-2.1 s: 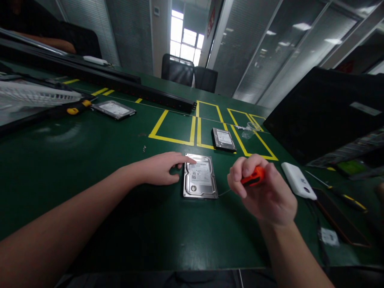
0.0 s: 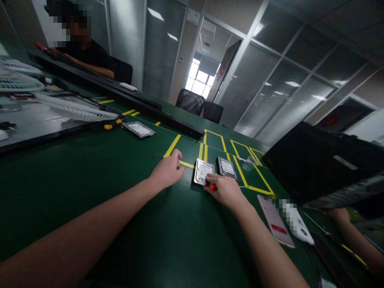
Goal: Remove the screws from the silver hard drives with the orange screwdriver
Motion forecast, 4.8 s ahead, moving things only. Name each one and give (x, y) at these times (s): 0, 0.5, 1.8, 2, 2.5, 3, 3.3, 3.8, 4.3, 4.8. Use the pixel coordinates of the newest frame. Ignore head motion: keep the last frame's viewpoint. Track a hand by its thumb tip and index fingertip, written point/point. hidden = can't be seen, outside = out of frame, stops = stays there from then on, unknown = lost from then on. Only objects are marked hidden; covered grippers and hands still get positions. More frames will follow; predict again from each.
orange and black screwdriver: (213, 187) (216, 170) (227, 264) (226, 264) (219, 266) (226, 192) (229, 196) (230, 196) (238, 196) (230, 173)
silver hard drive: (204, 173) (205, 162) stops
silver hard drive: (226, 167) (226, 167) (216, 222) (215, 222) (209, 224) stops
left hand: (181, 167)/(182, 160) (180, 166)/(181, 160) (160, 165)/(160, 164) (161, 164)/(161, 164) (161, 163)/(159, 166) (200, 190)/(198, 191) (199, 192)/(197, 194) (198, 194)/(196, 194) stops
right hand: (207, 188)/(205, 182) (210, 173)/(212, 164) (220, 255)/(209, 224) (221, 254)/(209, 225) (215, 256)/(203, 227) (215, 187)/(214, 182) (219, 190)/(218, 187) (219, 189)/(217, 188) (225, 188)/(225, 191) (248, 155)/(230, 168)

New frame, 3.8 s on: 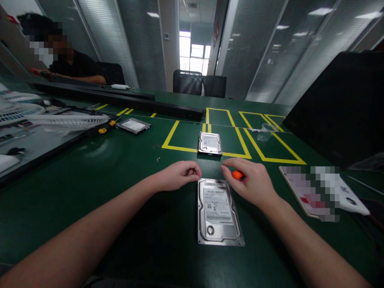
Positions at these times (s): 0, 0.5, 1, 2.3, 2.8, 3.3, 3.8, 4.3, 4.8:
orange and black screwdriver: (238, 175) (246, 174) (224, 147) (211, 150) (207, 148) (205, 155) (208, 156) (211, 153) (210, 151)
right hand: (223, 170)/(222, 169) (228, 168)/(230, 171) (243, 116)/(224, 141) (221, 132)/(207, 145) (217, 133)/(203, 143) (211, 138)/(211, 145) (208, 141)/(213, 146) (208, 140)/(212, 145) (225, 133)/(208, 143)

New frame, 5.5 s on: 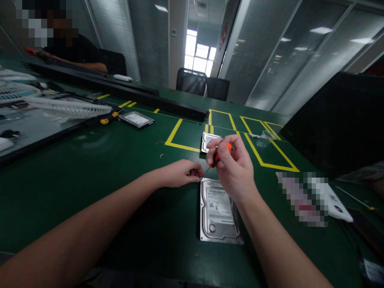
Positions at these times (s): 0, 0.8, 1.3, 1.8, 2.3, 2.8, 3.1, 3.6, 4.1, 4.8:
right hand: (220, 144)/(222, 147) (224, 143)/(221, 149) (220, 146)/(224, 149) (225, 144)/(224, 148) (225, 144)/(223, 147) (236, 138)/(221, 146) (224, 144)/(223, 148) (229, 142)/(223, 146) (241, 137)/(218, 145) (219, 147)/(221, 147)

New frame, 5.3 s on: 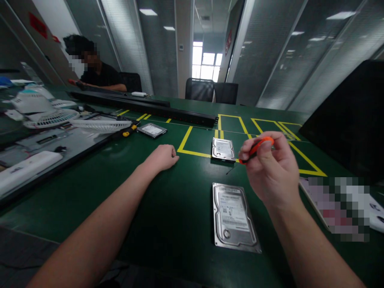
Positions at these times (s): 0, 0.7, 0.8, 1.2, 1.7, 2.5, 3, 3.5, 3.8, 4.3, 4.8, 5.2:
orange and black screwdriver: (253, 150) (248, 191) (248, 191) (244, 193) (269, 183) (259, 187) (259, 186) (258, 187) (260, 187) (254, 182) (243, 177) (244, 179)
left hand: (178, 159)/(174, 159) (232, 178)/(227, 179) (233, 178)/(228, 180) (230, 176)/(226, 179) (217, 169)/(214, 171) (210, 167)/(206, 170) stops
right hand: (260, 140)/(262, 140) (232, 183)/(229, 179) (232, 184)/(227, 179) (231, 185)/(225, 181) (251, 183)/(249, 182) (247, 188)/(241, 189) (247, 188)/(242, 189) (246, 189)/(241, 190) (247, 188)/(240, 189) (244, 179)/(240, 178) (237, 175)/(234, 177) (244, 178)/(239, 178)

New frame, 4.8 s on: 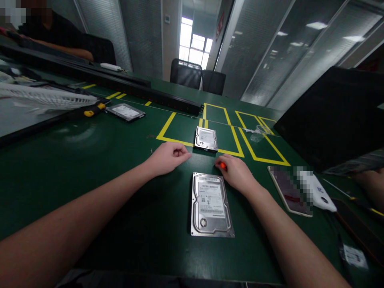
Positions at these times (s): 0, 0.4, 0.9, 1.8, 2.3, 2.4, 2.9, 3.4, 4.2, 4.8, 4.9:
orange and black screwdriver: (223, 166) (224, 168) (235, 176) (239, 172) (258, 148) (259, 151) (253, 154) (252, 153) (246, 153) (247, 154) (250, 151)
left hand: (192, 156)/(187, 159) (193, 157)/(187, 160) (192, 157)/(187, 160) (192, 158)/(187, 161) (189, 179)/(197, 168) (191, 180)/(197, 168) (196, 181)/(197, 170) stops
right hand: (218, 165)/(215, 167) (224, 168)/(219, 168) (225, 178)/(222, 180) (227, 172)/(225, 174) (281, 127)/(260, 139) (277, 131)/(258, 143) (269, 138)/(253, 149) (268, 137)/(253, 148) (262, 137)/(246, 145) (260, 140)/(251, 143) (272, 135)/(247, 143)

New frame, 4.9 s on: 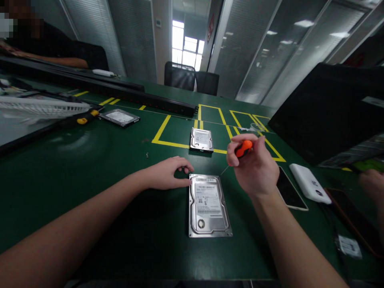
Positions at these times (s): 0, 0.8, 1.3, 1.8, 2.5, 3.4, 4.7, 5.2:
right hand: (261, 134)/(238, 142) (264, 134)/(242, 142) (269, 132)/(240, 146) (264, 135)/(240, 144) (248, 142)/(247, 144) (254, 139)/(246, 144) (252, 139)/(247, 147) (259, 135)/(245, 142)

